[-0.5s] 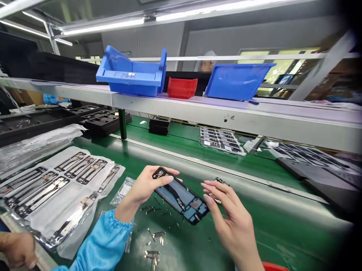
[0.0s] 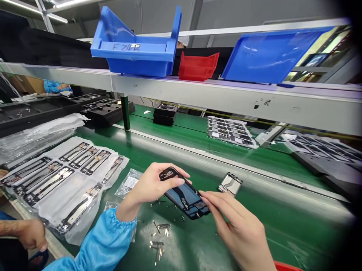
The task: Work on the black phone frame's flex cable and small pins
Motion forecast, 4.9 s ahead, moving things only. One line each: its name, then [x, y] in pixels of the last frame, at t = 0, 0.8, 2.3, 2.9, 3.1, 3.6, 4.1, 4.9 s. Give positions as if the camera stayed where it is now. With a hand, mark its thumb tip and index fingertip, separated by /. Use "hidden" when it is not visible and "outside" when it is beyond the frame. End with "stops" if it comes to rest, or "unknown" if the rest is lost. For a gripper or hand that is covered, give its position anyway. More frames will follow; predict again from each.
black phone frame with flex cable: [184, 194] [181, 197] [181, 196] [181, 200] [182, 199] [188, 181] [200, 184] [208, 182]
left hand: [187, 182]/[188, 179] [186, 189]/[190, 186] [186, 187]/[191, 185] [187, 193]/[194, 191] [187, 192]/[193, 190] [184, 167]/[184, 164] [199, 186]/[203, 181] [186, 213]/[204, 212]
right hand: [210, 201]/[202, 197] [205, 210]/[197, 204] [199, 201]/[199, 204] [198, 206]/[200, 209] [198, 205]/[201, 210] [207, 190]/[208, 190] [210, 190]/[213, 188] [219, 197]/[213, 195]

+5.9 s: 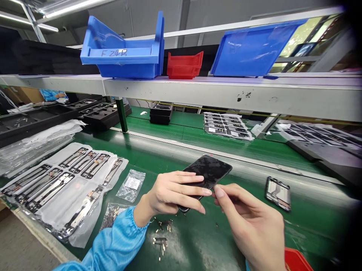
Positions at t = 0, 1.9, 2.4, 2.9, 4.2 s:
black phone frame with flex cable: [204, 178] [184, 190] [179, 186] [173, 182] [171, 185]
left hand: [184, 214]/[200, 216] [187, 179]/[187, 174] unknown
right hand: [214, 189]/[214, 196] [208, 202]/[198, 194] unknown

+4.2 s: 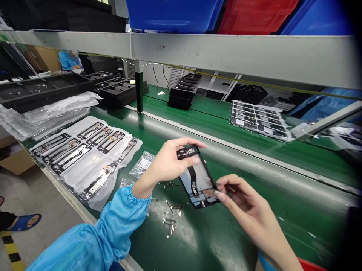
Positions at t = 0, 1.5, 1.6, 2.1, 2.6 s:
black phone frame with flex cable: [197, 177] [192, 168] [193, 168] [195, 173] [211, 181]
left hand: [204, 161]/[204, 150] [194, 146]/[191, 136] [192, 145]/[189, 134] [193, 147]/[190, 136] [214, 158]/[207, 143]

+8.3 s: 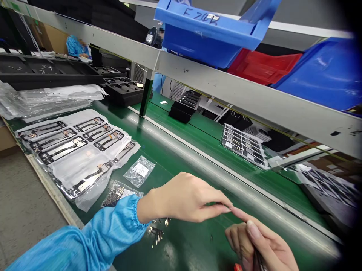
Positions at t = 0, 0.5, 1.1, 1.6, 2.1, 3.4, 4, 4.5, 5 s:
black phone frame with flex cable: [259, 261] [197, 249] [196, 254] outside outside outside hidden hidden outside
left hand: [228, 209]/[228, 206] [215, 195]/[208, 199] [213, 195]/[206, 198] [210, 213]/[198, 214] outside outside outside [159, 268]/outside outside
right hand: [249, 220]/[230, 209] [224, 218]/[220, 199] [220, 223]/[219, 201] [223, 247]/[212, 234] outside outside unknown

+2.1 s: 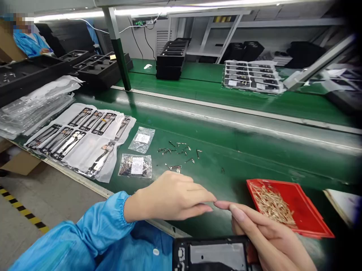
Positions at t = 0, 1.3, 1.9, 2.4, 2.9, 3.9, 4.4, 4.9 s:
black phone frame with flex cable: [214, 255] [202, 258] hidden hidden [190, 260] [171, 219] [163, 202] [163, 201]
left hand: [211, 209]/[210, 201] [204, 208]/[196, 207] [197, 209]/[195, 208] [178, 201]/[171, 206] [172, 208]/[171, 211] [142, 217]/[150, 214] [158, 195]/[168, 183] [156, 192]/[168, 182]
right hand: [228, 209]/[215, 206] [223, 217]/[209, 209] unknown

